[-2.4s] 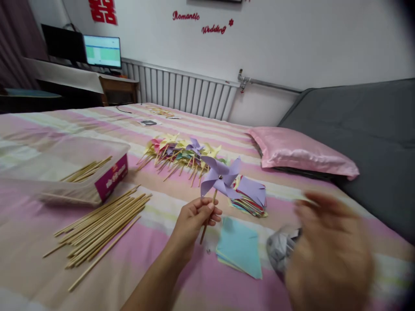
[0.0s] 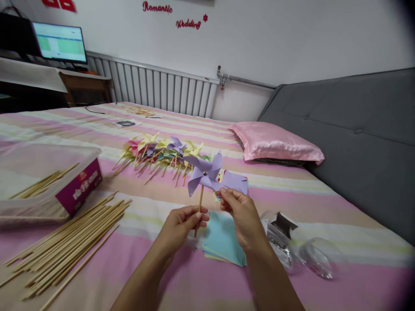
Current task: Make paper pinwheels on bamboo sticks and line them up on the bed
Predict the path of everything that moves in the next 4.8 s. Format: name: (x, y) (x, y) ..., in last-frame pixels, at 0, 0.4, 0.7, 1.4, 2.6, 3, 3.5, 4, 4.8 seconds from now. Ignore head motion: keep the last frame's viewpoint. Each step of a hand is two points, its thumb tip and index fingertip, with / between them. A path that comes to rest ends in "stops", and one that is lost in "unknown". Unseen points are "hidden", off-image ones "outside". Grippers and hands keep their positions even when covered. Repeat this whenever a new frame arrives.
purple paper pinwheel on a bamboo stick: (204, 177) (210, 179) (212, 180) (206, 177) (208, 178) (208, 178) (209, 182) (215, 179) (214, 177)
right hand: (221, 187)/(217, 196) (230, 186)/(231, 196) (233, 183)/(232, 193) (206, 198)/(205, 204) (226, 187)/(226, 192) (233, 183)/(232, 186) (221, 191)/(223, 187) (227, 187)/(228, 183) (217, 189)/(218, 184)

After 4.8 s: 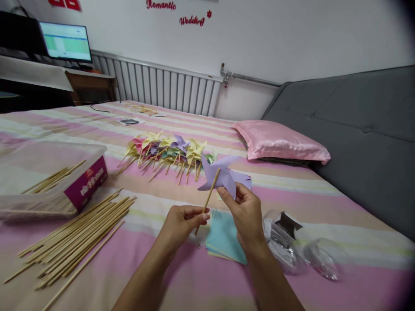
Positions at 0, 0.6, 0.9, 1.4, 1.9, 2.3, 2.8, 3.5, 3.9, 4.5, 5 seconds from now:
purple paper pinwheel on a bamboo stick: (218, 175) (221, 178) (212, 174) (227, 186) (228, 189) (225, 188) (127, 254) (161, 293) (174, 307) outside outside
left hand: (213, 215)/(211, 212) (213, 216)/(211, 213) (210, 210)/(211, 210) (218, 221)/(219, 224) (219, 223)/(220, 226) (217, 233)/(215, 235) outside outside outside unknown
right hand: (221, 187)/(222, 183) (230, 185)/(230, 181) (239, 182)/(237, 177) (230, 184)/(229, 187) (230, 186)/(230, 193) (232, 195)/(237, 180) outside outside outside outside outside

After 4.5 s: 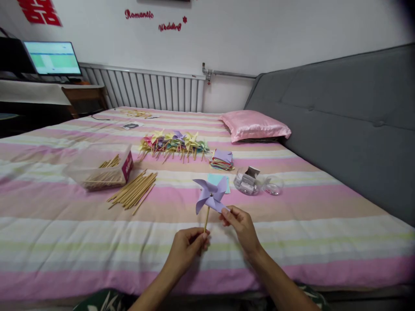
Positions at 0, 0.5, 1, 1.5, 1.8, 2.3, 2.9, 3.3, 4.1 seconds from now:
left hand: (209, 233)/(211, 238) (211, 232)/(211, 237) (212, 232)/(213, 236) (212, 232)/(213, 235) (213, 233)/(214, 234) (212, 232)/(214, 233) (212, 232)/(214, 233) (212, 234)/(215, 240) (199, 220)/(197, 222)
right hand: (223, 209)/(222, 217) (226, 193)/(225, 205) (214, 212)/(212, 220) (217, 211)/(217, 215) (223, 207)/(224, 213) (224, 206)/(221, 214) (217, 213)/(215, 213) (207, 223)/(206, 228) (203, 231)/(202, 232)

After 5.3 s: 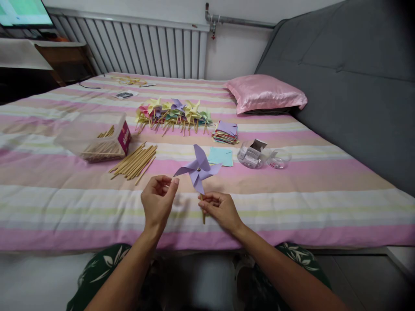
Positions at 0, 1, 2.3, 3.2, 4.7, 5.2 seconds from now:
purple paper pinwheel on a bamboo stick: (198, 171) (181, 184) (157, 176) (185, 116) hidden (166, 104)
left hand: (177, 180)/(173, 179) (182, 184)/(179, 180) (155, 175)/(152, 170) (154, 183)/(157, 179) (154, 190)/(157, 182) (158, 187)/(159, 180)
right hand: (199, 203)/(198, 199) (195, 210)/(193, 207) (195, 212)/(193, 209) (184, 151)/(185, 152) unknown

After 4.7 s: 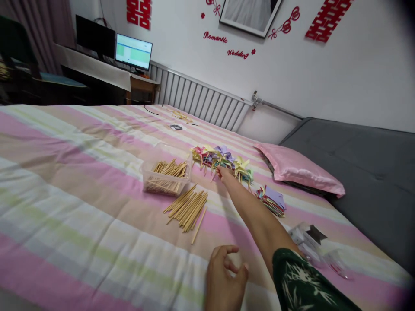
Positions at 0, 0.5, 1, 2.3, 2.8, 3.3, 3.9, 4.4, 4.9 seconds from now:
light blue paper square: (272, 223) (272, 223) (272, 223) (272, 223) (272, 223) (272, 223) (272, 220) (273, 219) (282, 222)
left hand: (243, 265)/(239, 250) (246, 261)/(239, 247) (266, 269)/(250, 253) (263, 268)/(252, 253) (263, 269)/(252, 253) (262, 269)/(252, 253) (263, 269)/(253, 254) (263, 268)/(252, 253) (262, 266)/(251, 252)

